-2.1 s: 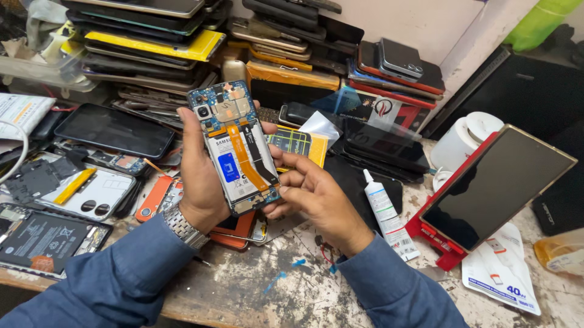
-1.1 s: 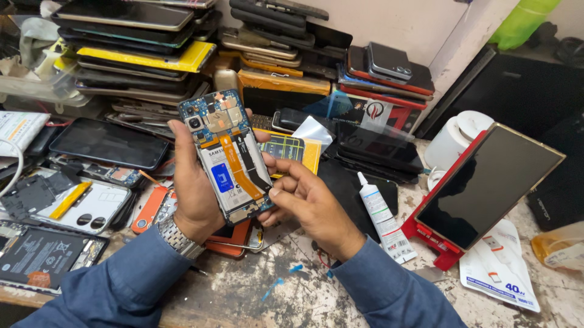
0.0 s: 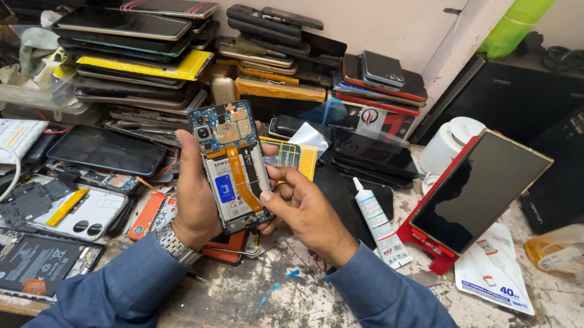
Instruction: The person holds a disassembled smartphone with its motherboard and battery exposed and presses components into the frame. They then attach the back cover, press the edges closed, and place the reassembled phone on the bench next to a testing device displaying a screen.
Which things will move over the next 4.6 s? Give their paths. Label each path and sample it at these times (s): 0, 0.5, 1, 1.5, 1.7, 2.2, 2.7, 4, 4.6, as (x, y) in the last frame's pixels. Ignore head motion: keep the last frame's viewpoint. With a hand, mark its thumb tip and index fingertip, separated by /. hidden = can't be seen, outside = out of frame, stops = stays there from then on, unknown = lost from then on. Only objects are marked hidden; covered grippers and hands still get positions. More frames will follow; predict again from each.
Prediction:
opened Samsung phone with exposed motherboard and battery: (233, 166) (238, 163) (254, 177) (271, 193) (272, 195) (274, 196) stops
left hand: (175, 131)/(255, 124) (248, 168)/(260, 123) (262, 179)/(282, 157) (276, 201)/(289, 183) (278, 203)/(291, 188) (277, 205)/(291, 192) (278, 208)/(294, 196) (281, 210)/(296, 199) (283, 213)/(296, 198)
right hand: (267, 195)/(261, 175) (272, 191)/(265, 167) (279, 184)/(296, 146) (283, 178)/(286, 151) (282, 180)/(282, 156) (277, 193)/(279, 169) (277, 195)/(278, 167) (280, 196)/(280, 174) (283, 191)/(282, 179)

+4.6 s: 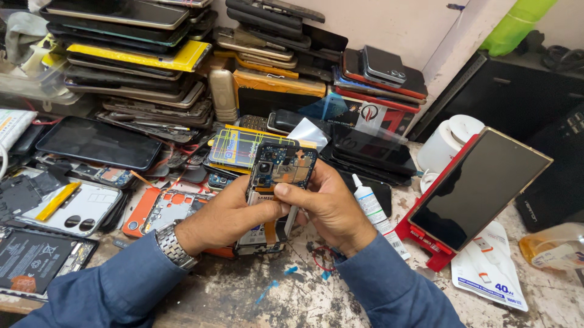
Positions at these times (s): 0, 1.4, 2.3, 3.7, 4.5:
right hand: (282, 187)/(281, 175) (281, 188)/(280, 172) (280, 187)/(279, 167) (286, 188)/(279, 176) (281, 183)/(278, 161)

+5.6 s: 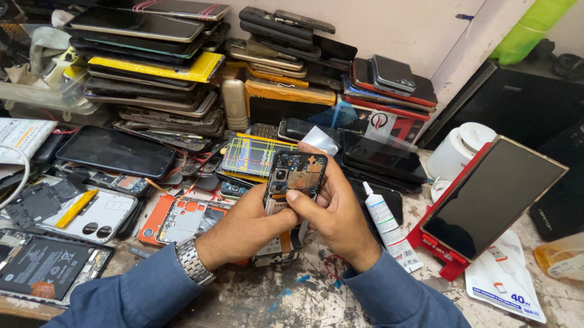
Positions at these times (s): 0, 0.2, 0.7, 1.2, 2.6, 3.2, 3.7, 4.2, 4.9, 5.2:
opened Samsung phone with exposed motherboard and battery: (287, 205) (287, 205) (285, 204) (283, 201) (279, 198) stops
left hand: (297, 216)/(314, 198) (300, 216)/(316, 196) (295, 211)/(310, 195) (294, 207)/(309, 191) (290, 200)/(306, 178) stops

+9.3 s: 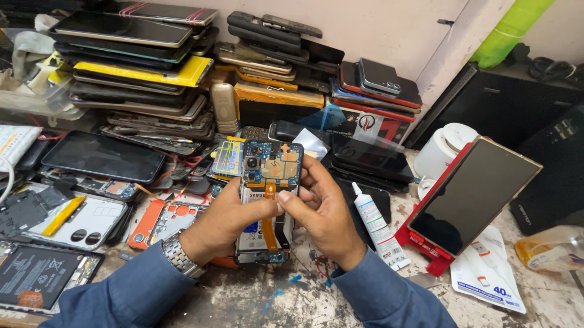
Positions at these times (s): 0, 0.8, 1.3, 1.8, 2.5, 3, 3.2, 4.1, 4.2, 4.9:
opened Samsung phone with exposed motherboard and battery: (268, 200) (269, 200) (270, 200) (272, 202) (276, 205) (277, 206) (277, 206) (282, 203) (271, 197) (269, 184)
left hand: (275, 205)/(293, 184) (277, 205)/(296, 183) (278, 205)/(295, 184) (284, 210)/(295, 188) (287, 214)/(302, 194) (286, 216)/(300, 194) (287, 215)/(302, 194) (291, 207)/(303, 190) (278, 194)/(296, 173) (277, 184)/(298, 160)
right hand: (284, 194)/(284, 155) (285, 193)/(282, 161) (286, 193)/(281, 161) (293, 181)/(282, 172) (295, 184)/(285, 172) (294, 183)/(286, 173) (294, 182)/(285, 170) (307, 165)/(306, 154) (330, 164)/(341, 140) (466, 203)/(488, 187)

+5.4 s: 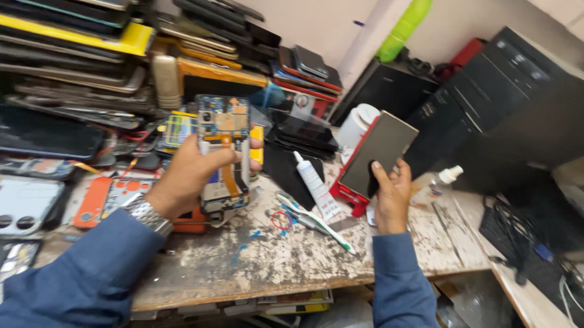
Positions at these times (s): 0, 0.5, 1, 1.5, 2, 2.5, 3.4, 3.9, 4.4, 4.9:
opened Samsung phone with exposed motherboard and battery: (224, 152) (219, 152) (218, 153) (226, 155) (218, 150) (225, 156) (230, 168) (230, 169) (230, 169) (231, 174)
left hand: (233, 153)/(250, 132) (230, 155)/(245, 134) (230, 155)/(244, 135) (234, 142)/(251, 135) (187, 106)/(244, 119) (186, 113)/(248, 126) (205, 124)/(256, 138) (209, 127)/(257, 141) (205, 125)/(254, 140) (213, 130)/(258, 146)
right hand: (376, 165)/(388, 153) (368, 176)/(385, 152) (363, 180)/(388, 152) (283, 140)/(286, 123) (256, 164)/(257, 137) (240, 176)/(252, 134) (267, 156)/(265, 132) (274, 152)/(267, 135) (260, 157)/(260, 140) (259, 162)/(260, 150)

